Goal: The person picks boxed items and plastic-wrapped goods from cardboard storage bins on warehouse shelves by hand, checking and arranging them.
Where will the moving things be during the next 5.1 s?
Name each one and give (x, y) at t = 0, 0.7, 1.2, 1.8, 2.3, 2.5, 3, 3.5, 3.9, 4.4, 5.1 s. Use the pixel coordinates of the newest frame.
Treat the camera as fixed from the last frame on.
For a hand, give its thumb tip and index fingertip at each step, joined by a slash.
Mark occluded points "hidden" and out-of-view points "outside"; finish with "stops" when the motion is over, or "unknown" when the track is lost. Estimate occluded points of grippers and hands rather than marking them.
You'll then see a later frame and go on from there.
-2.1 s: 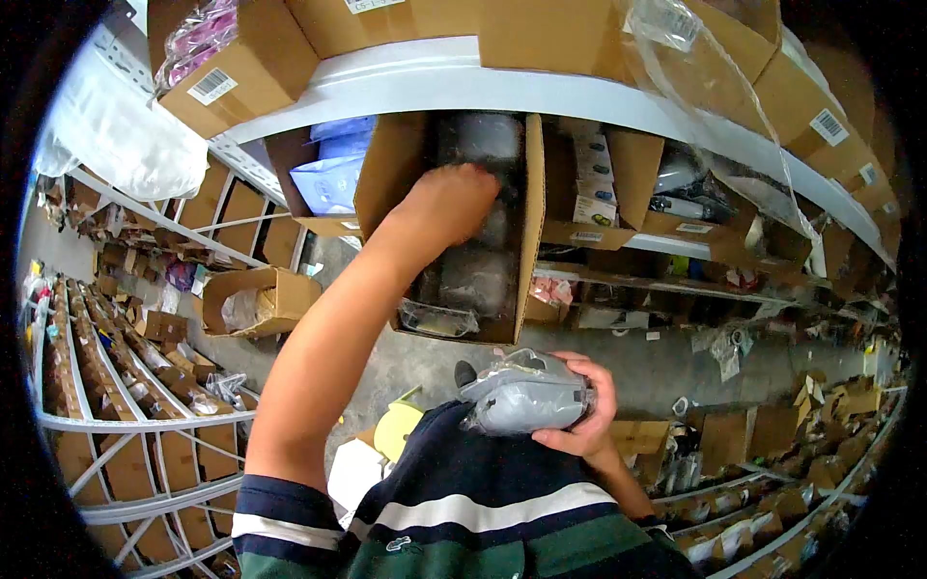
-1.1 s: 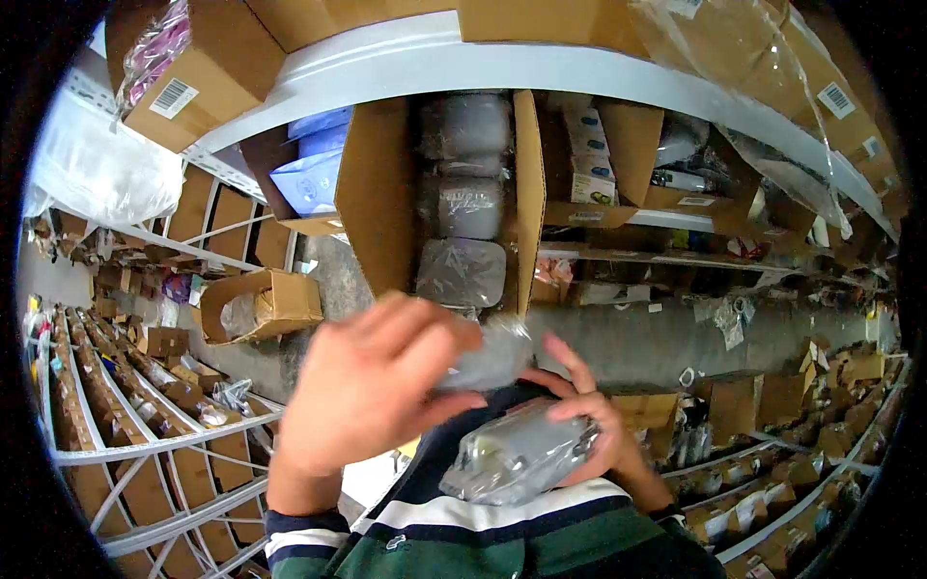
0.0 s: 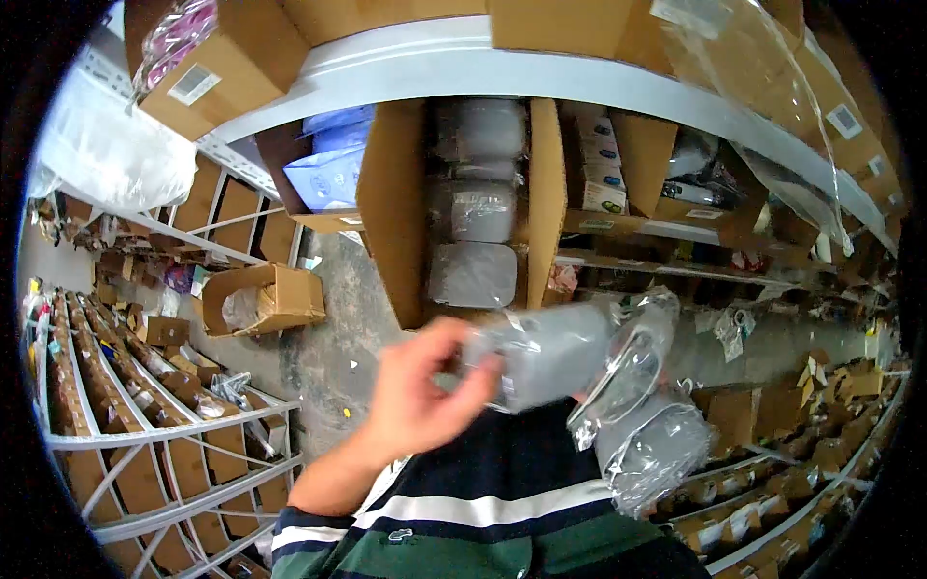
gray pouch in clear plastic: (632, 362) (687, 350) (672, 353) (659, 348) (648, 344) (647, 348) (632, 342) (590, 330) (544, 369) (475, 220) (495, 156)
gray pouch in clear plastic: (543, 355) (619, 408) (597, 403) (587, 394) (576, 394) (577, 397) (562, 397) (526, 412) (509, 441) (533, 442) (555, 439)
gray pouch in clear plastic: (634, 431) (676, 433) (662, 435) (655, 428) (646, 427) (646, 430) (635, 426) (596, 422) (568, 458) (583, 465) (602, 459)
gray pouch in clear plastic: (660, 455) (713, 447) (693, 453) (685, 446) (672, 447) (671, 450) (662, 445) (614, 445) (591, 471) (608, 476) (626, 470)
gray pouch in clear plastic: (474, 274) (492, 275) (489, 285) (483, 300) stops
gray pouch in clear plastic: (478, 211) (478, 211) (478, 211) (493, 227) (497, 250) (497, 250) hidden hidden hidden hidden hidden
gray pouch in clear plastic: (482, 130) (482, 130) (482, 130) (482, 130) (492, 183) (496, 216) (493, 234) stops
left hand: (490, 367)/(480, 345) (468, 294)/(486, 257) (483, 280)/(489, 252) (484, 231)/(490, 201) (473, 198)/(486, 152) (482, 243)/(481, 182) (492, 196)/(473, 153) (558, 364)/(546, 263) (536, 395)/(517, 324) (438, 228)/(393, 173) (481, 180)/(492, 149)
right hand: (611, 422)/(609, 366) (624, 457)/(618, 403) (615, 446)/(602, 393) (610, 436)/(588, 384) (615, 434)/(588, 383) (628, 442)/(599, 392) (641, 445)/(606, 395) (655, 429)/(613, 379) (627, 418)/(586, 400) (645, 437)/(606, 416) (669, 435)/(625, 415)

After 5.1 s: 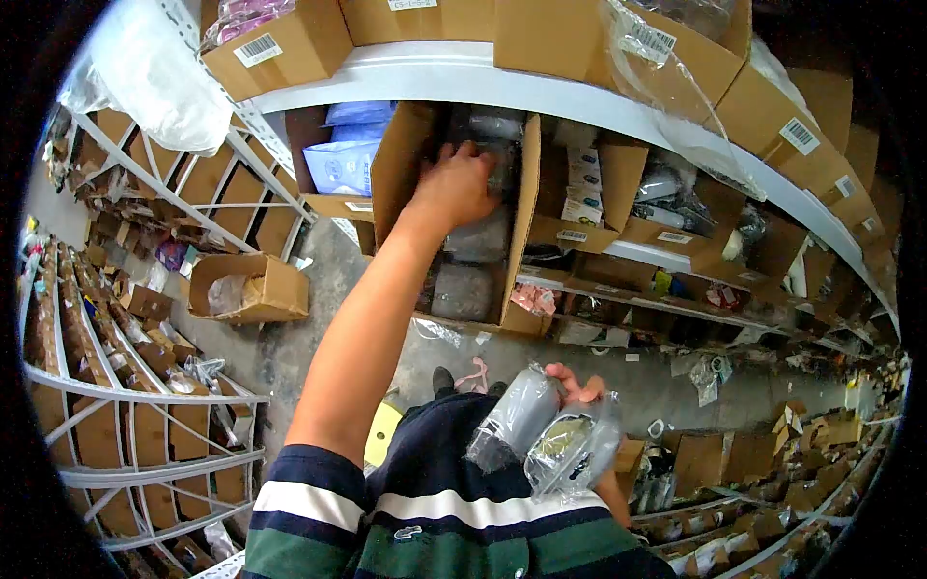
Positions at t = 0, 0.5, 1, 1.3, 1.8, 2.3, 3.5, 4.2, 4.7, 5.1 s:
gray pouch in clear plastic: (516, 415) (504, 396) (460, 349) (474, 257) (469, 287) (462, 277) (462, 277) (462, 277) hidden hidden
gray pouch in clear plastic: (561, 440) (543, 424) (540, 401) (552, 389) (538, 368) (498, 338) (486, 215) (479, 211) stops
gray pouch in clear plastic: (585, 453) (572, 438) (573, 416) (586, 396) (576, 372) (573, 353) (585, 353) (537, 333) (465, 278) (475, 279)
left hand: (474, 184)/(488, 159) (474, 200)/(487, 179) (449, 366)/(439, 306) (460, 274)/(463, 222) (458, 267)/(462, 242) (489, 365)/(496, 306) (462, 237)/(466, 194) (481, 389)/(451, 282) (451, 334)/(435, 233) (462, 330)/(483, 250)
right hand: (628, 420)/(585, 398) (613, 423)/(572, 376) (617, 408)/(570, 354) (627, 396)/(584, 347) (611, 379)/(572, 336) (603, 371)/(576, 310) (618, 367)/(596, 330) (541, 372)/(568, 322) (468, 412)/(513, 360) (549, 348)/(569, 324)

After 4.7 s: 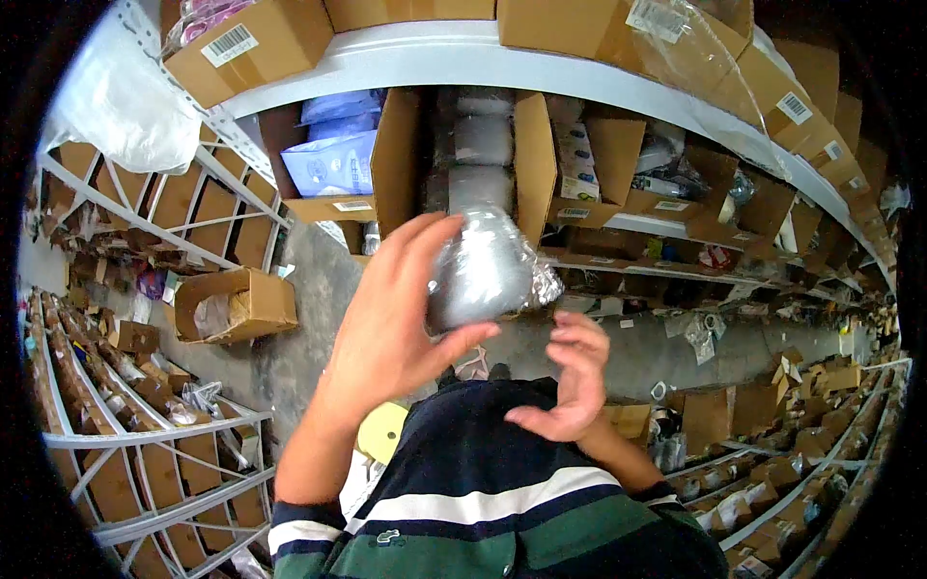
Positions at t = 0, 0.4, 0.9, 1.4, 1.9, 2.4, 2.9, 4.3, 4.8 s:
gray pouch in clear plastic: (660, 149) (660, 149) (660, 165) (706, 210) (541, 358) (493, 132) (500, 131) (489, 132) (489, 132)
gray pouch in clear plastic: hidden hidden hidden hidden hidden hidden (686, 175) (494, 186) (488, 191)
left hand: (482, 332)/(455, 228) (482, 324)/(496, 238) (487, 374)/(499, 304) (484, 404)/(484, 341) (519, 410)/(512, 343) (489, 177)/(492, 117) (480, 150)/(494, 104) (460, 169)/(469, 130) (477, 227)/(476, 153)
right hand: (504, 407)/(547, 349) (573, 330)/(590, 303) (673, 180)/(666, 145) (713, 236)/(732, 212) (547, 401)/(537, 393) (627, 322)/(639, 308) (696, 191)/(705, 171) (598, 339)/(613, 323) (686, 202)/(693, 182)

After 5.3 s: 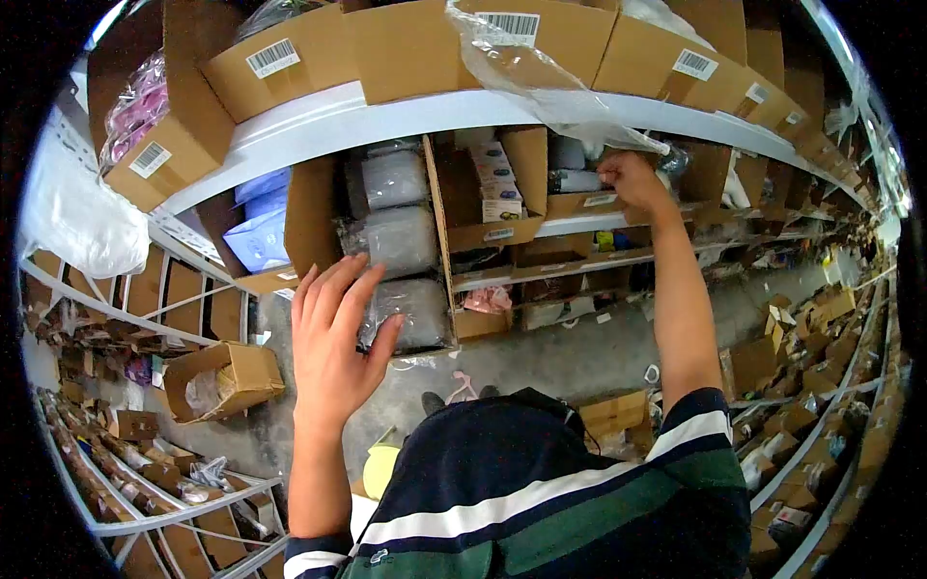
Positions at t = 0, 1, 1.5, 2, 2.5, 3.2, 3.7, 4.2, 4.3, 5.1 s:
gray pouch in clear plastic: (577, 181) (389, 308) (404, 153) (395, 149) (375, 150) (375, 150) (375, 150) hidden hidden hidden
gray pouch in clear plastic: (568, 152) (568, 152) (568, 152) (568, 152) (572, 149) (438, 358) (363, 236) (385, 174) (388, 174) (378, 176)
left hand: (391, 321)/(378, 266) (389, 359)/(366, 269) (395, 175)/(379, 124) (403, 143)/(397, 110) (363, 340)/(374, 288) (474, 416)/(407, 316) (399, 264)/(304, 216) (381, 205)/(338, 163) (389, 206)/(358, 170) (378, 362)/(329, 333)
right hand: (603, 178)/(598, 169) (530, 327)/(514, 310) (511, 346)/(499, 337) (583, 263)/(577, 256) (571, 155)/(591, 158) (425, 401)/(477, 399) (480, 381)/(487, 367) (504, 370)/(507, 366) (504, 368)/(507, 364) (453, 352)/(454, 310)

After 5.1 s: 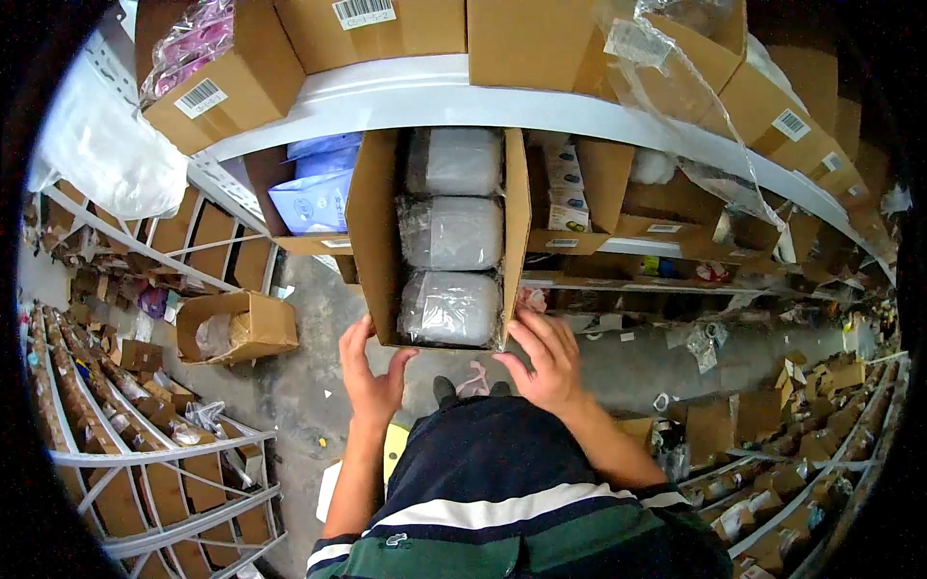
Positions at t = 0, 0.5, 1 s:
long open cardboard bin: (442, 240) (449, 196) (447, 186)
left hand: (415, 352)/(372, 316) (415, 244)/(408, 235) (429, 237)/(429, 214)
right hand: (498, 357)/(511, 317) (506, 249)/(502, 229) (502, 247)/(498, 223)

